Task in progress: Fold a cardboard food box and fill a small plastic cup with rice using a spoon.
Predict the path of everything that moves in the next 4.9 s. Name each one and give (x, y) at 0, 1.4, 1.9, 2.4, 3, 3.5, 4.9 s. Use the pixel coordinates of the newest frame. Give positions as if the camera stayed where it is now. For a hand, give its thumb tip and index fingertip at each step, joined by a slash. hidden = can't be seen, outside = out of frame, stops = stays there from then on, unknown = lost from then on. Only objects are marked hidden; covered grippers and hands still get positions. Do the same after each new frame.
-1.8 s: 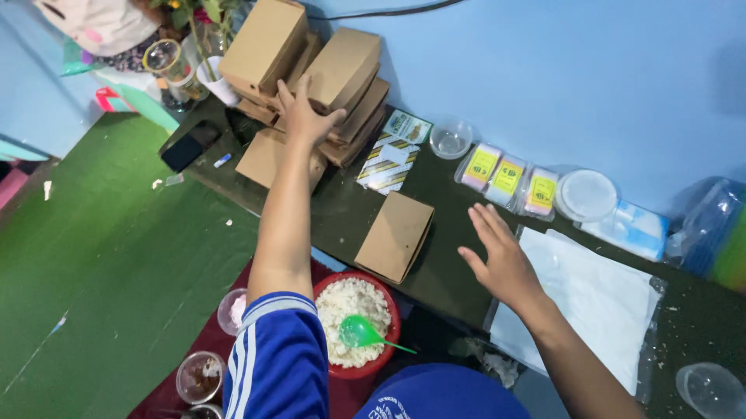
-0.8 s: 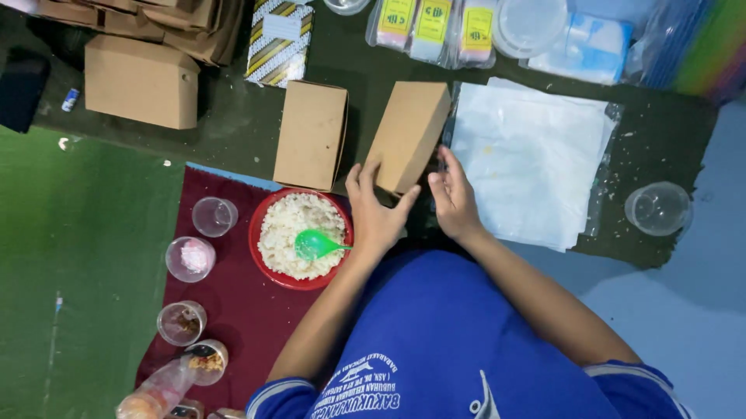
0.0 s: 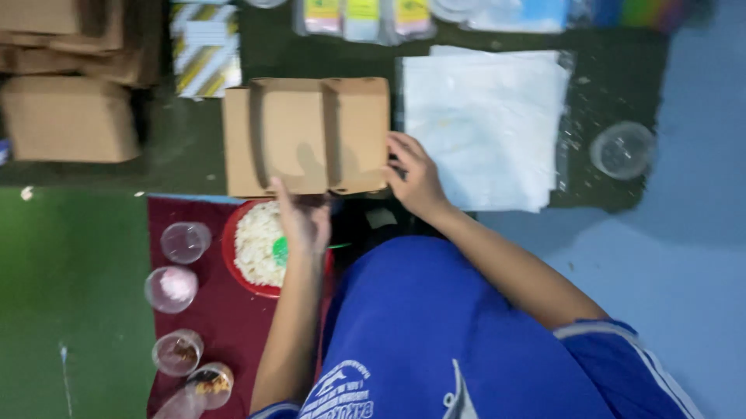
small clear plastic cup: (622, 150) (611, 130) (573, 132) (427, 183) (203, 274) (223, 311) (266, 346)
left hand: (268, 172)/(301, 168) (447, 194)/(417, 163) (442, 165)/(419, 135) (354, 270)/(328, 256) (230, 322)/(186, 324) (260, 368)/(223, 372) (319, 417)/outside
right hand: (381, 166)/(388, 137) (579, 148)/(628, 110) (545, 149)/(585, 108) (410, 221)/(416, 165) (216, 313)/(171, 273) (242, 345)/(191, 321) (295, 371)/(243, 372)

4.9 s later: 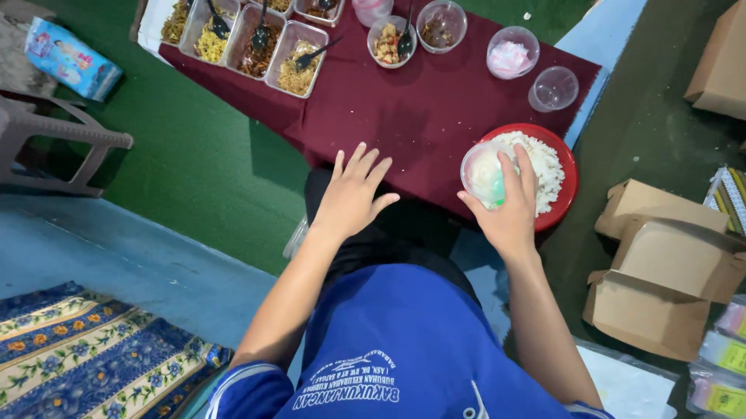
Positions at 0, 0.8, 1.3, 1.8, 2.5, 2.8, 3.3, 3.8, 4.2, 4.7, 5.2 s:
small clear plastic cup: (492, 172) (439, 106) (423, 92) (399, 94) (393, 97) (393, 97) (393, 97) (372, 97) (361, 96) (356, 93) (370, 119)
red bowl of rice: (525, 178) (525, 178) (525, 178) (525, 178) (525, 178) (525, 178) (522, 178) (450, 131) (431, 119) (424, 119) (424, 119)
green plastic rice spoon: (498, 190) (498, 190) (498, 190) (498, 190) (498, 190) (498, 190) (498, 190) (498, 190) (498, 190) (454, 147) (483, 138)
left hand: (396, 197)/(389, 160) (377, 121)/(381, 86) (367, 98)/(377, 69) (369, 99)/(378, 70) (355, 109)/(355, 80) (356, 111)/(356, 81) (383, 126)/(381, 66) (366, 118)/(362, 66) (356, 117)/(347, 63) (359, 115)/(343, 61) (365, 142)/(371, 93)
right hand: (460, 195)/(500, 152) (411, 116)/(447, 78) (397, 91)/(433, 61) (374, 96)/(409, 65) (369, 127)/(408, 111) (424, 147)/(449, 151) (485, 197)/(495, 202) (439, 171)/(452, 169) (438, 164)/(441, 166) (452, 152)/(460, 151) (468, 150)/(473, 149)

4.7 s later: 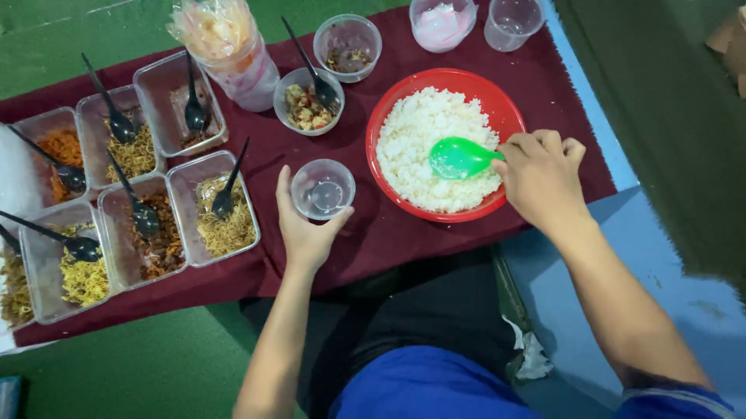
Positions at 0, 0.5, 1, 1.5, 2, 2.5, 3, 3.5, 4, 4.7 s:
small clear plastic cup: (323, 190) (374, 204) (386, 201) (392, 201) (382, 198) (361, 195) (352, 194) (352, 195) (352, 201) (329, 194)
green plastic rice spoon: (471, 158) (498, 125) (494, 130) (483, 149) (487, 153) (407, 166) (373, 185) (369, 187) (369, 195) (357, 175)
left hand: (353, 210)/(285, 167) (405, 236)/(360, 172) (409, 230)/(372, 168) (415, 230)/(380, 164) (406, 231)/(367, 166) (385, 221)/(342, 170) (370, 217)/(322, 167) (366, 221)/(324, 169) (369, 233)/(329, 171) (287, 191)/(332, 180)
right hand: (498, 162)/(503, 152) (523, 143)/(524, 136) (521, 152)/(522, 131) (499, 167)/(497, 163) (511, 164)/(505, 158) (427, 180)/(419, 167) (399, 196)/(382, 190) (385, 191)/(386, 198) (383, 206)/(385, 200) (376, 204)/(368, 186)

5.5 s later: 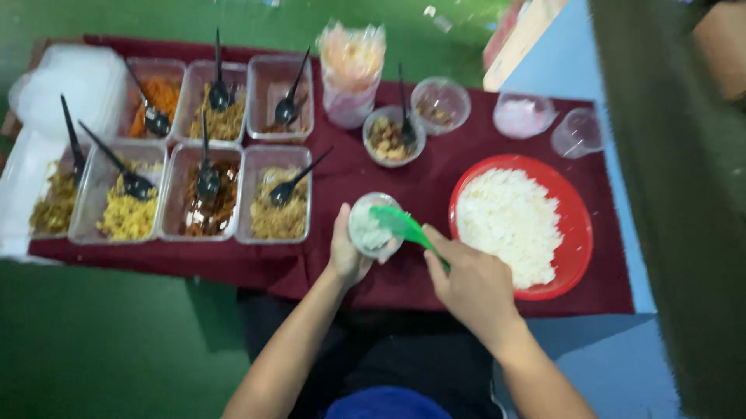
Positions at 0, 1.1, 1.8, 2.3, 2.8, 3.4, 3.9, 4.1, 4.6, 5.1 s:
green plastic rice spoon: (403, 226) (388, 224) (392, 226) (393, 226) (394, 222) (393, 227) (397, 220) (397, 219) (437, 214) (543, 201)
right hand: (427, 254)/(423, 235) (418, 253)/(411, 242) (423, 252)/(414, 241) (424, 255)/(419, 228) (426, 255)/(420, 227) (424, 258)/(418, 230) (429, 254)/(423, 225) (427, 249)/(419, 230) (461, 249)/(464, 229) (554, 238)/(560, 217)

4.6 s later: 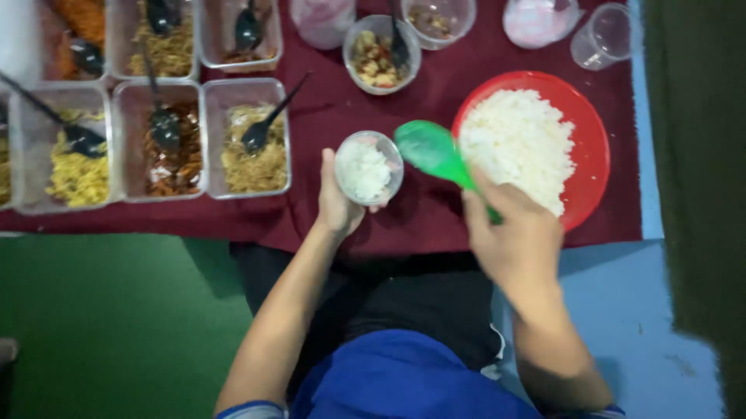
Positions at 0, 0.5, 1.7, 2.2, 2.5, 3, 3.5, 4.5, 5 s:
green plastic rice spoon: (438, 155) (560, 128) (512, 165) (523, 168) (513, 161) (395, 150) (384, 173) (389, 175) (388, 178)
left hand: (322, 149)/(379, 146) (328, 149)/(381, 148) (345, 153)/(380, 137) (338, 151)/(379, 140) (336, 150)/(387, 148) (327, 146)/(384, 148) (333, 148)/(377, 155) (329, 147)/(379, 153) (336, 154)/(378, 147)
right hand: (467, 194)/(471, 171) (571, 171)/(579, 146) (529, 201)/(530, 182) (548, 197)/(537, 186) (543, 194)/(532, 178) (427, 201)/(420, 170) (424, 212)/(410, 191) (426, 217)/(415, 193) (424, 221)/(412, 193)

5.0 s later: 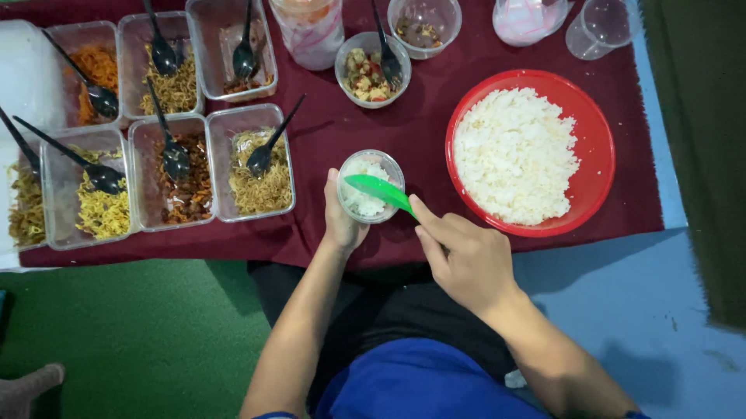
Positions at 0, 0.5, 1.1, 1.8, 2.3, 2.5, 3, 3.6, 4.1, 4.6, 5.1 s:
green plastic rice spoon: (382, 191) (381, 189) (390, 194) (380, 204) (383, 189) (377, 188) (377, 196) (444, 171) (604, 157) (569, 161) (534, 167)
left hand: (334, 171)/(375, 159) (331, 170)/(375, 162) (332, 171)/(376, 162) (336, 174)/(375, 163) (334, 173)/(373, 162) (329, 168)/(376, 172) (332, 165)/(367, 182) (325, 168)/(371, 164) (329, 172)/(378, 160) stops
right hand: (422, 229)/(408, 204) (423, 229)/(409, 205) (423, 231)/(416, 203) (418, 237)/(405, 212) (424, 224)/(410, 204) (422, 221)/(404, 207) (444, 218)/(406, 205) (478, 213)/(473, 191) (614, 200)/(627, 174) (591, 200)/(597, 177) (555, 207)/(558, 182)

